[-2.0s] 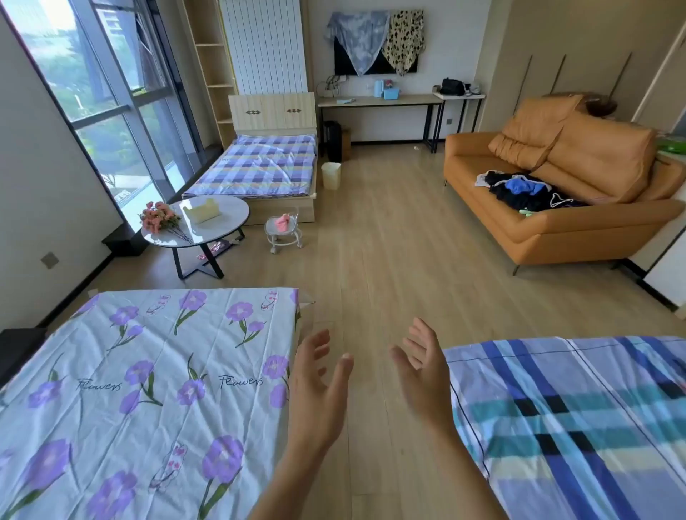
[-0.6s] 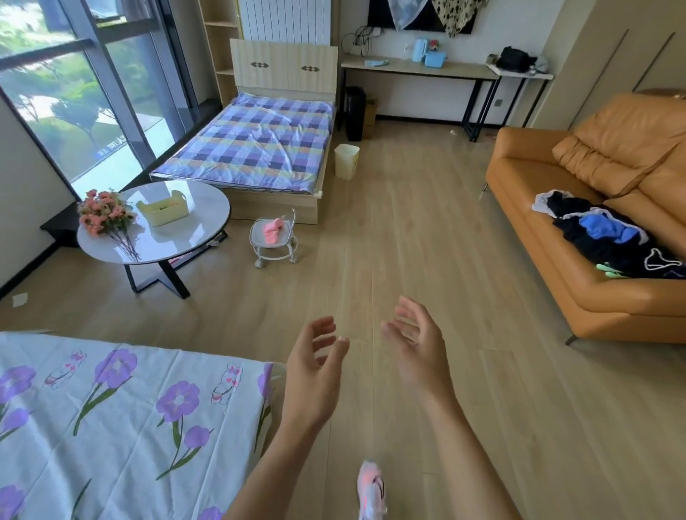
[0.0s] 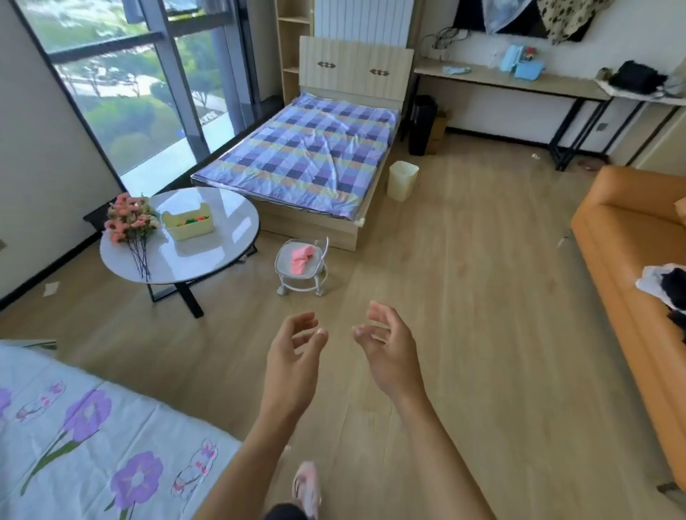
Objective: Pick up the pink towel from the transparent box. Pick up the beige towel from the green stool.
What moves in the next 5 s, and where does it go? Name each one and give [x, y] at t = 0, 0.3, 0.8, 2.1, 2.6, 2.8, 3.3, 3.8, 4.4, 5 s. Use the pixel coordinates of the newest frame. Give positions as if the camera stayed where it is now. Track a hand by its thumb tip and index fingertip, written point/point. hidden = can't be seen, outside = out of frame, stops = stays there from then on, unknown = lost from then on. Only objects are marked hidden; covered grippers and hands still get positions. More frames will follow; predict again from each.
pink towel: [301, 258] [301, 258] [301, 258] [301, 258] [305, 255] [305, 247] [332, 195] [394, 141] [457, 118] [523, 109]
left hand: [322, 330]/[319, 314] [326, 244]/[324, 236] [330, 183]/[327, 184] [302, 243]/[299, 243] [307, 257]/[305, 257] [305, 245]/[304, 247] [329, 179]/[332, 181] [389, 111]/[388, 107] [457, 109]/[462, 99] [524, 99]/[530, 93]
right hand: [354, 326]/[369, 301] [350, 247]/[360, 234] [341, 189]/[347, 183] [315, 232]/[318, 230] [318, 245]/[320, 242] [319, 242]/[322, 238] [326, 200]/[328, 189] [397, 144]/[400, 141] [469, 100]/[468, 99] [550, 108]/[561, 103]

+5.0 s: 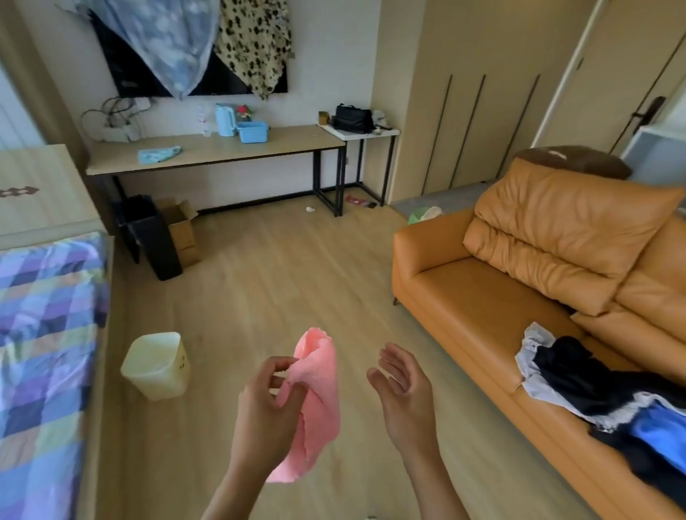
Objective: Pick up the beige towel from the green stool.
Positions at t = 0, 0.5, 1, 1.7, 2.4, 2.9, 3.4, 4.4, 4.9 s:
pink towel: [311, 402] [385, 246] [371, 175] [374, 138] [395, 133] [419, 146] [419, 165] [373, 109] [309, 98]
beige towel: [431, 213] [431, 213] [431, 213] [431, 213] [431, 213] [431, 213] [434, 213] [379, 122] [318, 110]
left hand: [300, 383]/[305, 369] [373, 245]/[376, 237] [365, 179]/[369, 172] [370, 142]/[371, 138] [393, 139]/[395, 137] [416, 152]/[417, 152] [415, 170]/[417, 169] [372, 115]/[370, 117] [312, 113]/[307, 100]
right hand: [369, 371]/[382, 344] [410, 248]/[417, 236] [386, 188]/[393, 180] [390, 157]/[395, 156] [405, 159]/[411, 161] [421, 190]/[426, 193] [421, 210]/[428, 216] [377, 118]/[377, 122] [315, 107]/[312, 106]

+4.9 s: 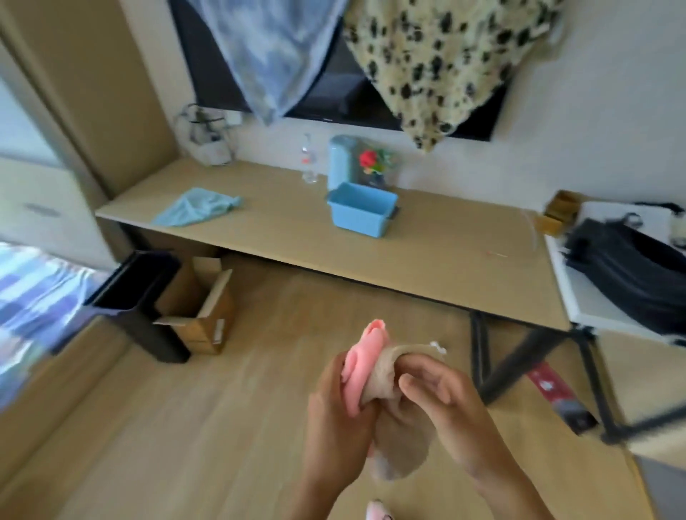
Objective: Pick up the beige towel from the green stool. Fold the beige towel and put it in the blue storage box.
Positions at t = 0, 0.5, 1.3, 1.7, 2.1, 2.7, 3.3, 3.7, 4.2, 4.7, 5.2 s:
pink towel: [362, 365] [233, 233] [210, 164] [219, 176] [223, 189] [197, 192] [204, 184] stops
beige towel: [399, 413] [274, 260] [230, 183] [237, 191] [232, 207] [231, 200] [234, 181] [248, 174] [263, 162] [272, 170] [278, 155]
left hand: [372, 397]/[378, 337] [259, 242]/[241, 215] [220, 171]/[216, 158] [226, 178]/[223, 174] [221, 194]/[224, 190] [227, 202]/[222, 198] [232, 167]/[236, 166] [249, 141]/[250, 152] [251, 146]/[252, 149] [246, 152]/[253, 152] [243, 137]/[249, 137]
right hand: [399, 381]/[386, 374] [283, 246]/[281, 234] [225, 165]/[232, 164] [241, 176]/[246, 175] [250, 182]/[258, 182] [241, 191]/[249, 192] [244, 181]/[251, 172] [256, 164]/[260, 162] [278, 153]/[280, 152] [291, 151]/[290, 142] [291, 153]/[294, 148]

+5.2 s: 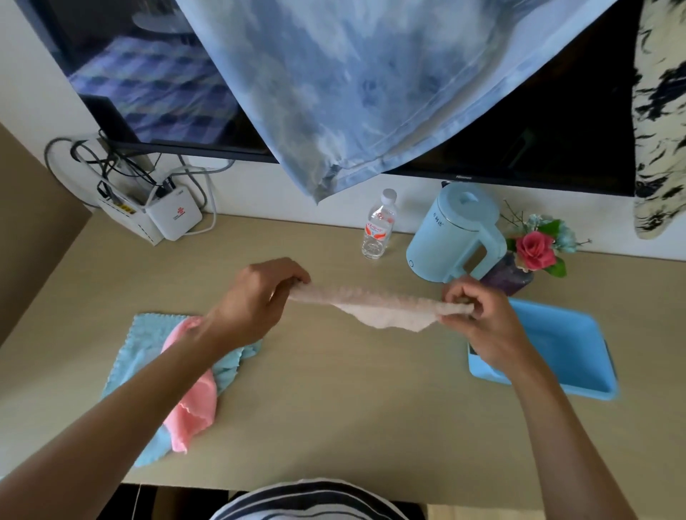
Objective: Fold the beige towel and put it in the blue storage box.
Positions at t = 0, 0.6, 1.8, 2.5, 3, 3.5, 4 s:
beige towel: [381, 308] [339, 400] [341, 395] [357, 356] [361, 365] [364, 373] [361, 388]
left hand: [284, 280]/[303, 279] [290, 378]/[302, 383] [286, 354]/[310, 347] [326, 395]/[352, 365] [338, 435]/[355, 394] [352, 411]/[353, 413] [344, 381]/[335, 386]
right hand: [433, 320]/[447, 314] [399, 426]/[405, 413] [401, 385]/[406, 390] [403, 419]/[394, 390] [395, 425]/[393, 424] [383, 404]/[386, 408] [381, 385]/[389, 391]

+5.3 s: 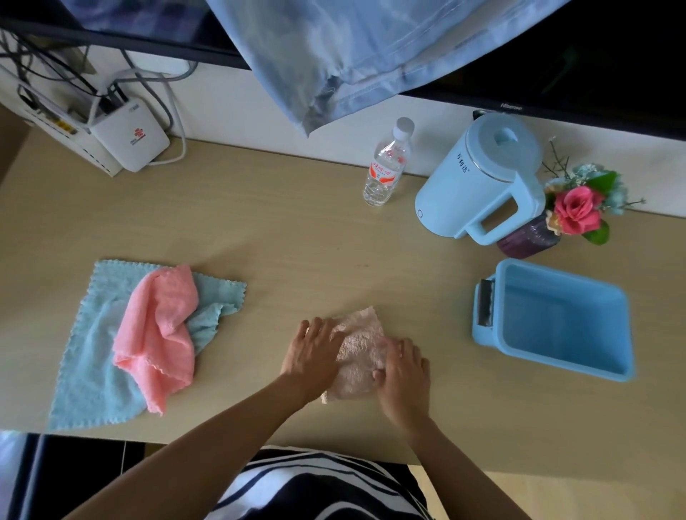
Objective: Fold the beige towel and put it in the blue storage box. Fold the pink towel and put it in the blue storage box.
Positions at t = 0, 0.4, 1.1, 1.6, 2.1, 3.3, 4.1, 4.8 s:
pink towel: [156, 335] [156, 335] [156, 335] [156, 335] [156, 335] [156, 335] [156, 335] [171, 324]
beige towel: [356, 354] [357, 361] [374, 364] [597, 322] [560, 325] [537, 327] stops
left hand: [352, 361]/[345, 329] [340, 358]/[326, 321] [354, 359]/[345, 329] [556, 329]/[580, 295] [542, 339]/[547, 301] [529, 334]/[522, 304] [350, 343]/[342, 331] [174, 327]/[152, 309]
right hand: [376, 377]/[382, 348] [370, 392]/[403, 383] [394, 381]/[400, 360] [632, 345]/[630, 311] [591, 342]/[582, 303] [561, 330]/[546, 313] [389, 322]/[392, 291] [295, 342]/[298, 321]

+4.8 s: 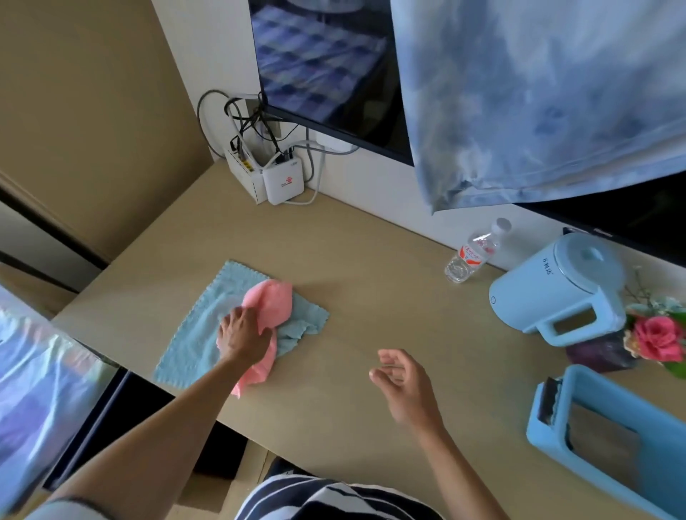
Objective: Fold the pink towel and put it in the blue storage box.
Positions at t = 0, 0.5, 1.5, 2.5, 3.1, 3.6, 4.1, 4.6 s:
pink towel: [263, 327] [319, 340] [372, 358] [439, 342] [401, 393] [374, 439] [369, 432] [379, 412]
left hand: [268, 329]/[255, 310] [320, 327]/[306, 299] [363, 290]/[382, 293] [377, 270]/[384, 269] [335, 399]/[342, 401] [336, 385]/[337, 381] [317, 374]/[333, 364] [341, 404]/[371, 387]
right hand: [372, 372]/[378, 355] [360, 358]/[382, 317] [443, 339]/[461, 366] [489, 345]/[516, 354] [452, 479]/[454, 463] [447, 462]/[453, 461] [442, 433]/[448, 415] [421, 480]/[416, 440]

